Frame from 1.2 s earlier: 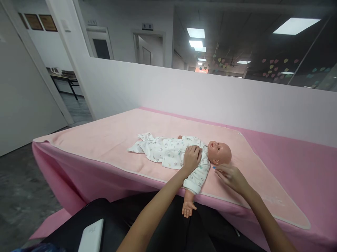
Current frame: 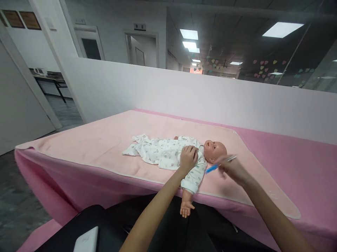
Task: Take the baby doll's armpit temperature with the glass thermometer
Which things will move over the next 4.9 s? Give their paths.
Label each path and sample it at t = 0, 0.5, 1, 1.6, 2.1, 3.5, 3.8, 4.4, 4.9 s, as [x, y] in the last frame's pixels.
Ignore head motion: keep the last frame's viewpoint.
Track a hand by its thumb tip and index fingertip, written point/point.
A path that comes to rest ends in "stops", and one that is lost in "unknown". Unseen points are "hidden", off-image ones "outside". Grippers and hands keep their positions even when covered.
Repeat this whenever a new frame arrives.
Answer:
glass thermometer with blue tip: [221, 164] [219, 166] [218, 167] [218, 173] hidden [219, 176] stops
left hand: [196, 152]/[198, 151] [196, 152]/[198, 151] [196, 153]/[199, 151] [196, 152]/[198, 152] [195, 151]/[197, 149] [196, 150]/[199, 148] [197, 151]/[199, 148] [195, 149]/[194, 150] [188, 149]/[190, 147]
right hand: [229, 152]/[225, 164] [217, 160]/[218, 166] [213, 166]/[212, 166] [219, 181]/[213, 171] [198, 147]/[193, 143] [199, 149]/[195, 144] stops

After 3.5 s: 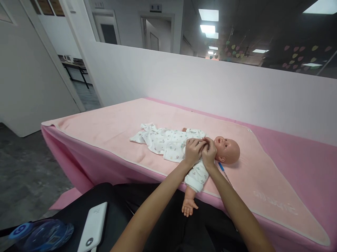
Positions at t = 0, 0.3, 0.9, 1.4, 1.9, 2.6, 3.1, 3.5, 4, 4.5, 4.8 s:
left hand: [205, 145]/[207, 142] [205, 146]/[208, 144] [203, 143]/[202, 145] [195, 143]/[198, 141] [193, 144]/[195, 146] [193, 142]/[195, 143] [193, 144]/[196, 143] [194, 145]/[196, 142] [194, 144]/[196, 142] [192, 144]/[193, 143] [180, 144]/[182, 144]
right hand: [208, 144]/[204, 138] [208, 144]/[206, 137] [207, 144]/[205, 137] [209, 144]/[205, 138] [207, 147]/[200, 142] [199, 143]/[196, 143] stops

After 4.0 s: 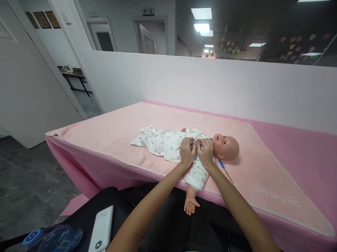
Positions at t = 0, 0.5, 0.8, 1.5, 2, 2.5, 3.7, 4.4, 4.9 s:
left hand: [193, 144]/[194, 141] [191, 143]/[192, 143] [179, 144]/[182, 145] [179, 141]/[180, 140] [180, 144]/[182, 141] [179, 144]/[181, 142] [173, 143]/[177, 140] [203, 139]/[203, 140] [197, 137]/[197, 138]
right hand: [198, 142]/[196, 143] [198, 142]/[196, 143] [198, 143]/[196, 143] [199, 142]/[196, 143] [199, 142]/[196, 143] [199, 142]/[196, 143] [202, 144]/[198, 140] [230, 183]/[230, 179] [238, 182]/[233, 180]

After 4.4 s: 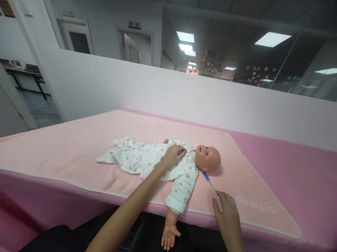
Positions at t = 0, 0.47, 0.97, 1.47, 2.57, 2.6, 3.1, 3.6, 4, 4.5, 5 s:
glass thermometer with blue tip: [213, 187] [213, 188] [193, 147] hidden hidden hidden hidden hidden hidden hidden hidden
left hand: [186, 151]/[187, 152] [181, 149]/[181, 150] [184, 135]/[183, 136] [182, 138]/[184, 138] [160, 131]/[166, 130] [164, 128]/[169, 126] [182, 143]/[177, 143] stops
right hand: [214, 198]/[214, 193] [221, 196]/[217, 194] [203, 152]/[196, 155] [179, 143]/[181, 139] [200, 148]/[198, 146] [203, 146]/[201, 144] [216, 147]/[210, 150] [217, 147]/[211, 149] [223, 146]/[218, 147] [216, 148]/[207, 150] [220, 147]/[213, 148]

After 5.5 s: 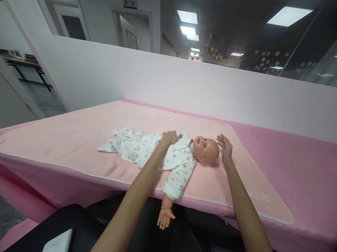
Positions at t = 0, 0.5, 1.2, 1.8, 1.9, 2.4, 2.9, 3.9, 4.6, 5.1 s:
left hand: [182, 135]/[175, 136] [182, 135]/[175, 136] [182, 135]/[176, 136] [182, 135]/[175, 137] [182, 135]/[175, 136] [182, 135]/[176, 136] [182, 133]/[180, 132] [188, 144]/[188, 141] [181, 133]/[182, 132] [187, 141]/[188, 141]
right hand: [224, 137]/[220, 134] [214, 139]/[209, 140] [212, 140]/[211, 136] [212, 140]/[212, 135] [211, 141]/[209, 138] [221, 138]/[216, 137] [215, 140]/[206, 142] [191, 139]/[193, 146] [188, 136]/[185, 138] [212, 105]/[210, 102]

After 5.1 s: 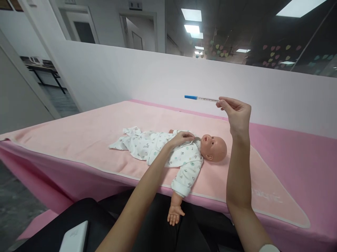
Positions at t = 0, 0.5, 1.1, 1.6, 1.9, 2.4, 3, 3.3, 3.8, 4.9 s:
glass thermometer with blue tip: [202, 99] [201, 97] [202, 126] [219, 177] stops
left hand: [195, 139]/[195, 139] [195, 144]/[196, 142] [193, 142]/[194, 141] [194, 141]/[194, 139] [190, 136]/[190, 131] [191, 137]/[191, 130] [193, 142]/[193, 137] [192, 143]/[193, 140] [190, 144]/[193, 140] [188, 139]/[190, 138]
right hand: [221, 102]/[219, 99] [222, 99]/[218, 97] [222, 123]/[218, 121] [234, 183]/[231, 181] [208, 162]/[203, 161] [190, 147]/[187, 143] [194, 145]/[192, 143] [193, 144]/[193, 142] [193, 144]/[193, 141] [193, 146]/[190, 143]

